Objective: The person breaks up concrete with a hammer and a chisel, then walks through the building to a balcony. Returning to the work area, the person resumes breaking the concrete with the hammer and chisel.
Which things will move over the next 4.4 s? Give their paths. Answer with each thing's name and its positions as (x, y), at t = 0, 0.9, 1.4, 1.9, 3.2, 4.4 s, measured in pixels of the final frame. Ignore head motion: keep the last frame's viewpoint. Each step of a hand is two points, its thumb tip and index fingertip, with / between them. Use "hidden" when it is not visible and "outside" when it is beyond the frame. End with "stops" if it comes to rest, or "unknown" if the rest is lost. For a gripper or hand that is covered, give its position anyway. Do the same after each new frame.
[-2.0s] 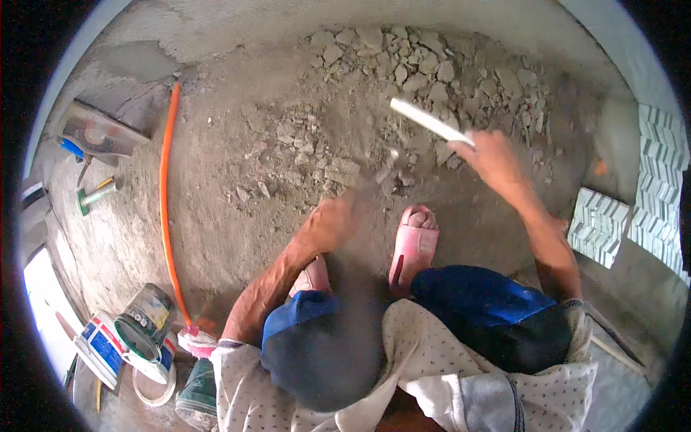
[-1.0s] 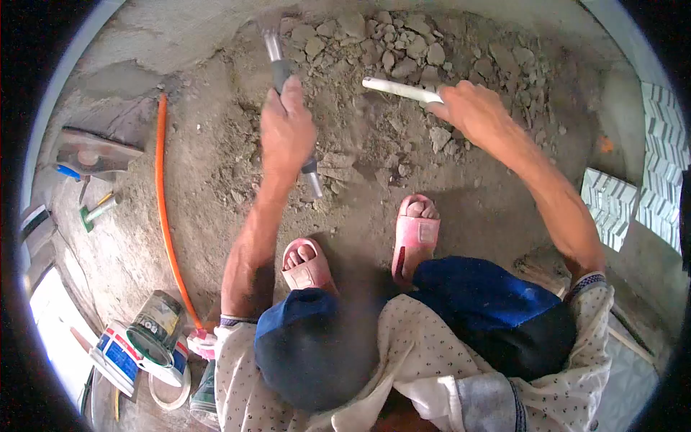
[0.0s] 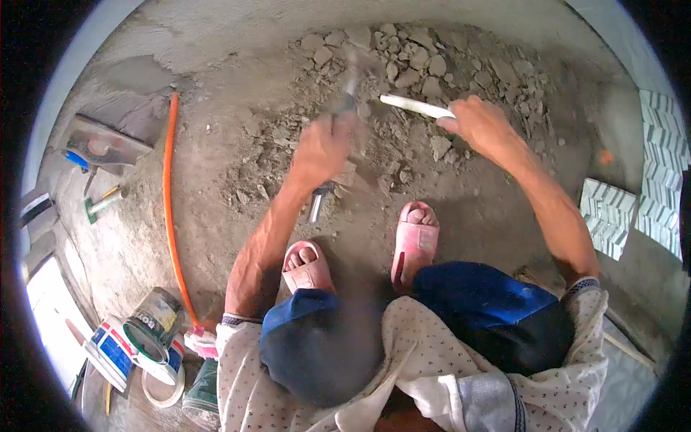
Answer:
claw hammer with gray grip: (343, 110) (318, 102) (318, 99) (357, 134) (359, 143) (351, 133)
white stick-shaped chisel: (418, 107) (424, 106) (430, 111) (434, 120) (436, 129) (440, 135)
left hand: (346, 121)/(336, 132) (328, 103)/(316, 118) (340, 121)/(333, 115) (353, 129)/(342, 145) (354, 131)/(356, 150) (354, 144)/(350, 160)
right hand: (446, 123)/(460, 119) (449, 119)/(461, 115) (454, 127)/(471, 123) (456, 134)/(473, 131) (461, 150)/(474, 144) (464, 155)/(480, 150)

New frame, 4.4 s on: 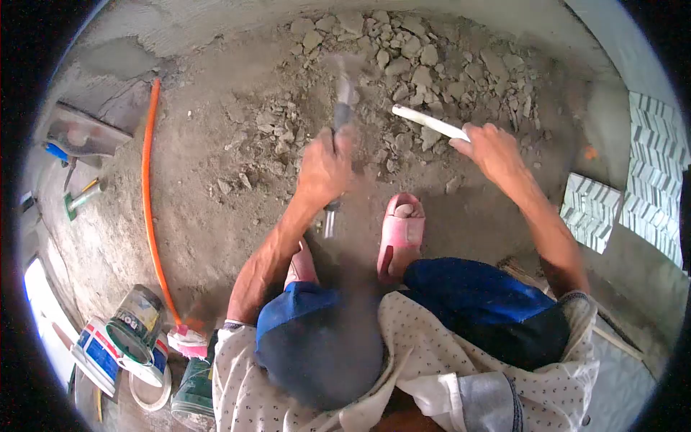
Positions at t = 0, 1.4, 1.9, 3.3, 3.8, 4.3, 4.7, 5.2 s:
claw hammer with gray grip: (341, 119) (328, 153) (352, 114) (358, 120) (402, 160) (378, 152) (386, 159) (380, 157)
white stick-shaped chisel: (432, 123) (459, 136) (459, 125) (459, 142) (457, 148) (456, 146) (456, 149) (470, 153)
left hand: (344, 130)/(338, 147) (338, 160)/(328, 165) (370, 131)/(361, 145) (363, 131)/(360, 148) (401, 170)/(385, 173) (382, 163)/(371, 170) (386, 163)/(373, 177) (387, 170)/(373, 172)
right hand: (457, 144)/(472, 140) (482, 163)/(492, 159) (482, 148)/(494, 143) (481, 165)/(493, 159) (477, 173)/(490, 166) (477, 169)/(487, 159) (477, 171)/(490, 162) (488, 174)/(497, 172)

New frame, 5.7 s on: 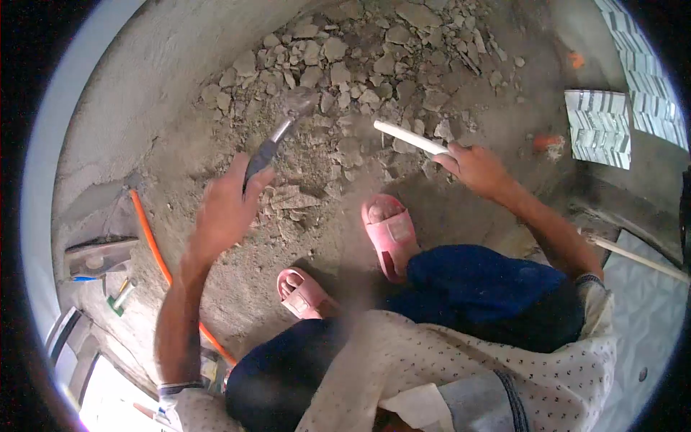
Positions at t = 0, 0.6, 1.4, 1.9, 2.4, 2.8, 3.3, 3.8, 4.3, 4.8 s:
claw hammer with gray grip: (260, 160) (333, 116) (335, 154) (321, 144) (348, 179) (300, 171) (319, 140) (356, 162) (342, 164) (203, 229)
white stick-shaped chisel: (412, 138) (412, 139) (413, 142) (412, 146) (421, 149) (436, 115) (423, 131) (423, 134) (428, 127) (311, 148)
left hand: (264, 171)/(251, 174) (334, 127)/(317, 131) (330, 172)/(325, 171) (332, 174)/(320, 177) (347, 192)/(330, 193) (311, 190)/(305, 187) (335, 160)/(323, 169) (358, 187)/(346, 173) (345, 186)/(332, 179) (213, 240)/(207, 245)
right hand: (442, 163)/(453, 151) (439, 159)/(453, 148) (441, 160)/(452, 145) (444, 170)/(454, 155) (444, 164)/(454, 153) (466, 146)/(473, 135) (453, 154)/(463, 135) (449, 151)/(458, 133) (450, 151)/(462, 146) (346, 166)/(357, 158)

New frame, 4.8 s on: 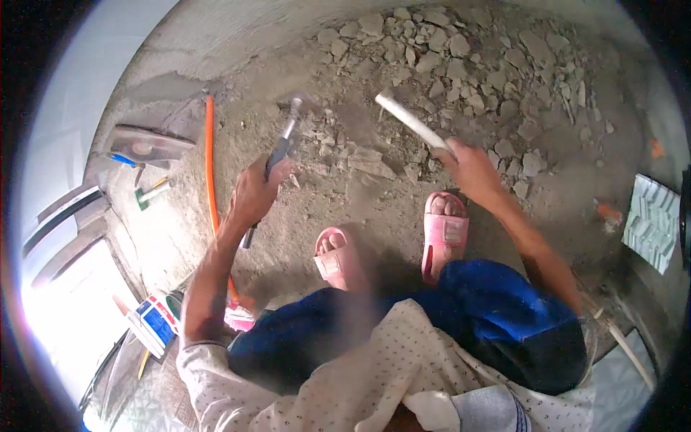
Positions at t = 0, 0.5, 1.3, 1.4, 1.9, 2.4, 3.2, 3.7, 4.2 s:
claw hammer with gray grip: (279, 153) (259, 103) (249, 84) (286, 107) (312, 137) (298, 140) (313, 141) (305, 138) (286, 134)
white stick-shaped chisel: (413, 123) (389, 117) (388, 120) (388, 119) (385, 120) (383, 121) stops
left hand: (285, 167)/(274, 170) (277, 113)/(277, 129) (265, 97)/(259, 98) (298, 129)/(282, 125) (313, 143)/(303, 150) (302, 153)/(296, 151) (303, 156)/(302, 147) (300, 158)/(293, 146) (287, 137)/(286, 158)
right hand: (440, 152)/(451, 150) (418, 138)/(436, 131) (417, 136)/(439, 132) (415, 134)/(437, 131) (412, 135)/(436, 130) (409, 135)/(430, 130) (405, 133)/(429, 127) (402, 133)/(424, 125) (408, 134)/(422, 122)

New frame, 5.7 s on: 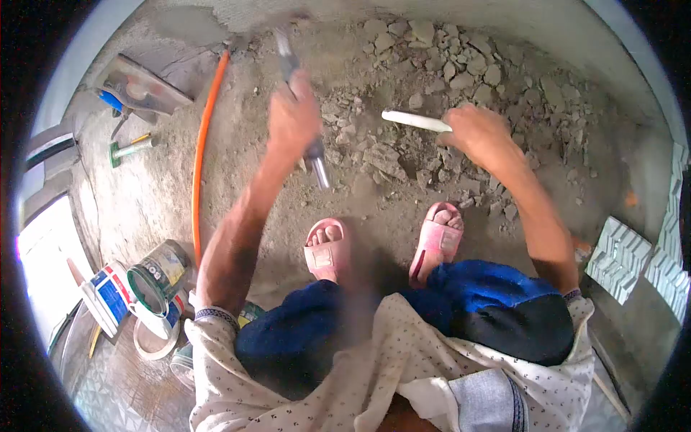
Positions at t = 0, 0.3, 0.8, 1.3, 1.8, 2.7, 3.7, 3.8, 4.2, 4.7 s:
claw hammer with gray grip: (292, 76) (302, 93) (290, 78) (292, 85) (309, 123) (326, 184) (323, 153) (330, 163) (288, 160) (294, 163)
white stick-shaped chisel: (418, 121) (417, 120) (417, 122) (418, 121) (472, 172) (473, 139) (415, 135) (414, 133) (409, 135) (415, 138)
left hand: (316, 91)/(313, 108) (316, 104)/(310, 113) (302, 76)/(309, 98) (320, 90)/(322, 108) (320, 130)/(310, 152) (327, 193)/(313, 195) (333, 162)/(335, 170) (339, 171)/(336, 178) (301, 165)/(310, 173) (320, 168)/(318, 176)
right hand: (446, 145)/(457, 133) (442, 135)/(454, 123) (445, 139)/(456, 128) (444, 134)/(454, 124) (492, 186)/(498, 183) (490, 174)/(496, 167) (454, 156)/(455, 134) (449, 153)/(453, 132) (444, 156)/(451, 133) (448, 161)/(457, 140)

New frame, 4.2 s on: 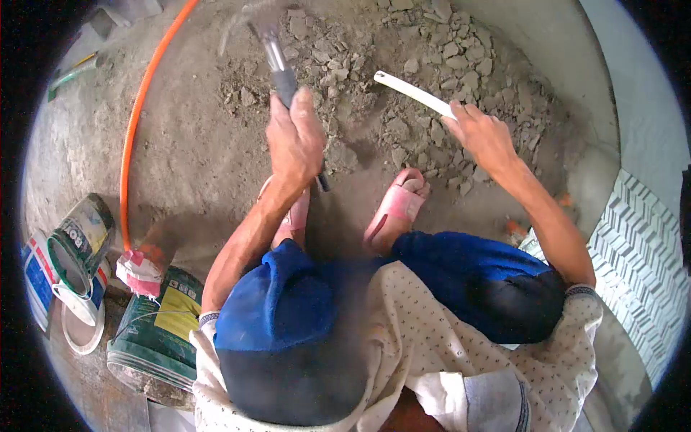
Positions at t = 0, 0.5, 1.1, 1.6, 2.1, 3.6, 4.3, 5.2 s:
claw hammer with gray grip: (285, 84) (291, 89) (348, 112) (353, 97) (347, 79) (327, 90) (306, 80) (329, 79)
white stick-shaped chisel: (416, 94) (420, 99) (423, 97) (426, 96) (430, 93) (435, 124) (431, 120) (427, 120)
left hand: (306, 92)/(304, 106) (328, 101)/(313, 111) (347, 120)/(330, 126) (356, 106)/(339, 122) (348, 82)/(330, 97) (333, 102)/(320, 121) (320, 89)/(320, 106) (337, 94)/(327, 109)
right hand: (448, 122)/(457, 104) (450, 128)/(459, 112) (450, 126)/(458, 112) (453, 125)/(461, 114) (454, 118)/(466, 120) (459, 155)/(467, 140) (457, 152)/(466, 135) (454, 152)/(463, 136)

